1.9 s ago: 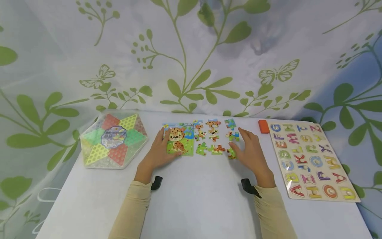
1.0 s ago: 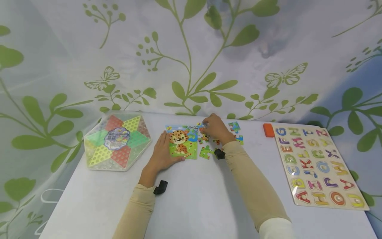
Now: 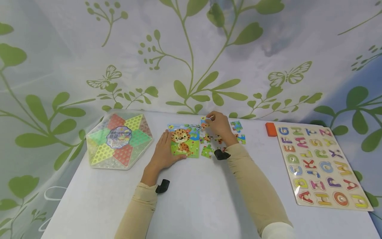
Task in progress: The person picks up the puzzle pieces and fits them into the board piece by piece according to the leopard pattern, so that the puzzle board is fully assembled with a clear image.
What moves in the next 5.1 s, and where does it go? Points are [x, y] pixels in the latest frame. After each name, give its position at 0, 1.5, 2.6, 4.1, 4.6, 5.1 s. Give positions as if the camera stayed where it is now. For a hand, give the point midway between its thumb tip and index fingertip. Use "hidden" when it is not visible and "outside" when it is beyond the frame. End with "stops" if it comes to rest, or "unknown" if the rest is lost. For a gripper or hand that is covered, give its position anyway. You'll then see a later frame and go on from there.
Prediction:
puzzle piece with sky and leopard ear: [205, 123] [173, 130] stops
puzzle piece with leopard forehead: [219, 125] [219, 125] [219, 126] [183, 128] stops
right hand: [206, 121] [176, 133] [223, 126] [186, 127] stops

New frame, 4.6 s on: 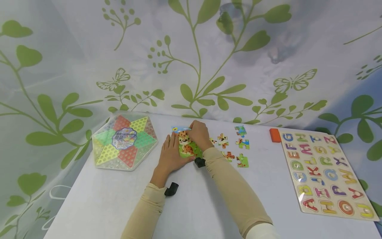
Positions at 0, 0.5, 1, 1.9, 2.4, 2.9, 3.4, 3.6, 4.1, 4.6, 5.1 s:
blue corner puzzle piece with leaves: [240, 131] [240, 131] [240, 131] [243, 131] [217, 131] [197, 132] stops
right hand: [191, 130] [191, 131] [216, 123] [244, 129] [220, 126] [198, 130] [198, 131] [199, 130] [198, 131] [201, 131] [213, 135]

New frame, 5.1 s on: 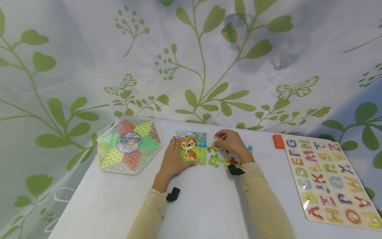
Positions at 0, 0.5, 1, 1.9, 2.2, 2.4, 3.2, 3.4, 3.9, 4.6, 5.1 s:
puzzle piece with leopard cheek: [213, 148] [214, 146] [204, 145] [183, 145] stops
right hand: [216, 140] [217, 147] [207, 141] [184, 145] [184, 145] [184, 146] [185, 145] [188, 146] [228, 143] stops

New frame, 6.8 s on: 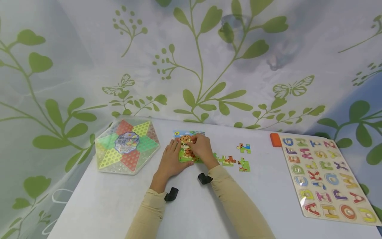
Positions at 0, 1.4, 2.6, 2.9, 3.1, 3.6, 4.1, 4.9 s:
blue and green edge puzzle piece: [244, 148] [243, 146] [238, 146] [223, 143] [210, 146] [199, 146] stops
right hand: [192, 143] [243, 143] [247, 145] [231, 142] [217, 143] [204, 144] [203, 145] [216, 155]

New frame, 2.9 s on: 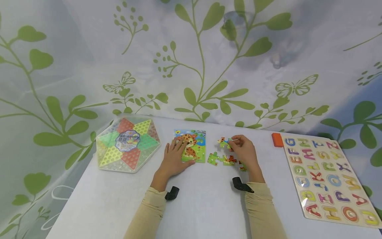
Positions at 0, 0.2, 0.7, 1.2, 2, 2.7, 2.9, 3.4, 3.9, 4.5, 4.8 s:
blue and green edge puzzle piece: [224, 143] [211, 145] [200, 145] stops
green grass corner puzzle piece: [213, 159] [213, 159] hidden hidden [213, 159] [212, 158] [213, 158] [213, 159] [188, 153] [180, 155] [180, 155]
left hand: [193, 151] [194, 151] [197, 152] [197, 152] [194, 151] [186, 150] stops
right hand: [232, 141] [218, 142] [205, 143] [204, 144] [217, 155] [216, 160] [216, 160] [217, 160] [195, 150] [183, 151] [182, 151]

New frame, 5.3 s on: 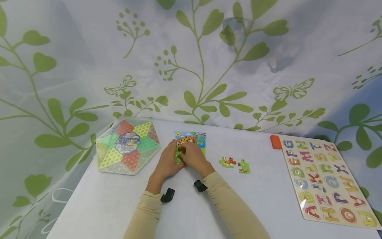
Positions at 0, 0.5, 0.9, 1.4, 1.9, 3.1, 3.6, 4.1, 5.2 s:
puzzle piece with leopard legs: [228, 162] [228, 162] [228, 162] [228, 161] [207, 159] [189, 157] stops
right hand: [181, 154] [204, 151] [231, 160] [233, 163] [213, 156] [192, 153] [192, 154] [193, 155] [243, 165]

